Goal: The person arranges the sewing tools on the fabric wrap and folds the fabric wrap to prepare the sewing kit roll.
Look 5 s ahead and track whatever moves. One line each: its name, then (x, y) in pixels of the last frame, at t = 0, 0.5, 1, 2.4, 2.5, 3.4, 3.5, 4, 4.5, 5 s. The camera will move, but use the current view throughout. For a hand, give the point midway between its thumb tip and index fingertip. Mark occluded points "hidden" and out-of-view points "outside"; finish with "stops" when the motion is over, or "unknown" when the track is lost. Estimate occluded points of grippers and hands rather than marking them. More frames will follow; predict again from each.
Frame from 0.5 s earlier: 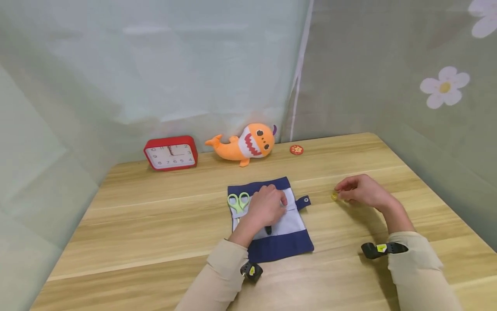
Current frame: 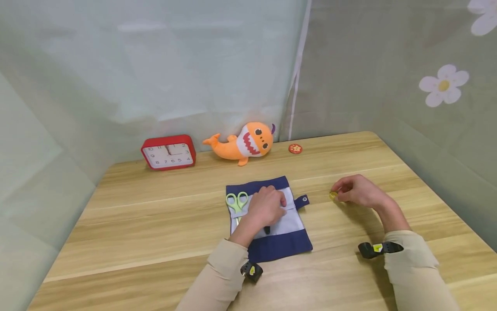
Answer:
gold thimble ring: (333, 195) (333, 195) (301, 183) (289, 201) (288, 201) hidden hidden hidden (289, 204) (289, 205)
right hand: (326, 196) (325, 195) (294, 186) (282, 201) (282, 201) (282, 202) (281, 201) (281, 201) (282, 208) (281, 207)

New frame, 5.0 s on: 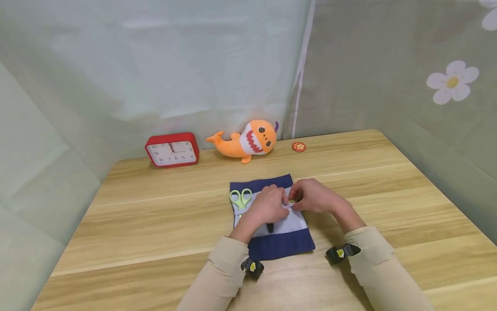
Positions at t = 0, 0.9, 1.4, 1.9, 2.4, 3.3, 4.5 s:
left hand: (278, 209) (278, 210) (278, 210) (278, 210) (278, 210) (277, 207) (225, 184)
right hand: (284, 205) (285, 208) (285, 208) (285, 209) (284, 209) (283, 208) (299, 225)

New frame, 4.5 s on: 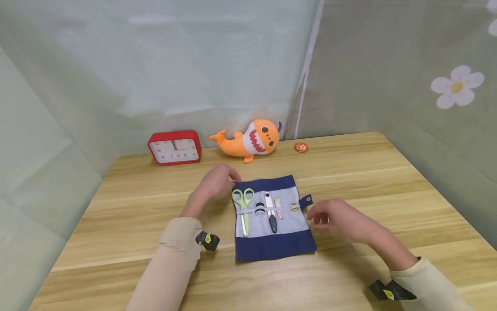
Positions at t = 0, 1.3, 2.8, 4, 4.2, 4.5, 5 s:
gold thimble ring: (294, 207) (294, 207) (273, 194) (266, 190) stops
small pink needle case: (279, 208) (279, 208) (270, 207) (267, 204) stops
left hand: (227, 183) (228, 189) (227, 222) (229, 224) (229, 221) stops
right hand: (301, 226) (300, 248) (309, 199) (295, 195) (293, 193) stops

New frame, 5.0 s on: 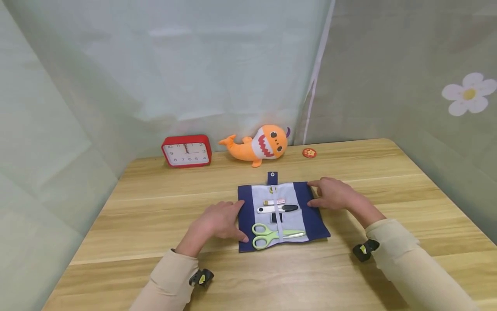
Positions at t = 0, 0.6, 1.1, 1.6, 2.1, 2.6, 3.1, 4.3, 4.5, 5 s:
navy and grey fabric tool wrap: (280, 214) (280, 214) (281, 213) (279, 210) (278, 204) stops
left hand: (237, 220) (240, 240) (239, 243) (231, 243) (231, 223) (231, 211) (232, 207) (235, 207) (236, 209) (238, 217)
right hand: (300, 194) (304, 229) (311, 239) (312, 231) (308, 214) (304, 202) (301, 199) (299, 203) (299, 204) (303, 208)

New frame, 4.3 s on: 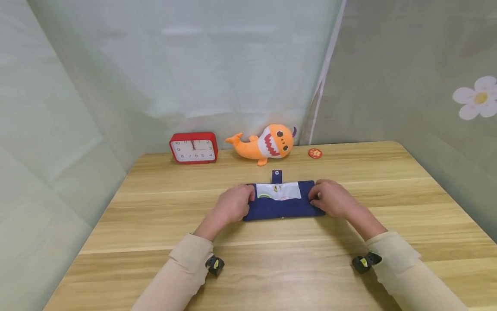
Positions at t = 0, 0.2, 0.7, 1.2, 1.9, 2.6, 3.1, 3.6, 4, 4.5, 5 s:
navy and grey fabric tool wrap: (281, 201) (282, 201) (282, 200) (281, 200) (281, 194) (281, 189) stops
left hand: (239, 204) (240, 206) (242, 214) (241, 214) (240, 201) (240, 187) (251, 192) (251, 191) (251, 185) (252, 187) (254, 182)
right hand: (303, 202) (303, 203) (307, 208) (309, 207) (307, 195) (302, 181) (301, 185) stops

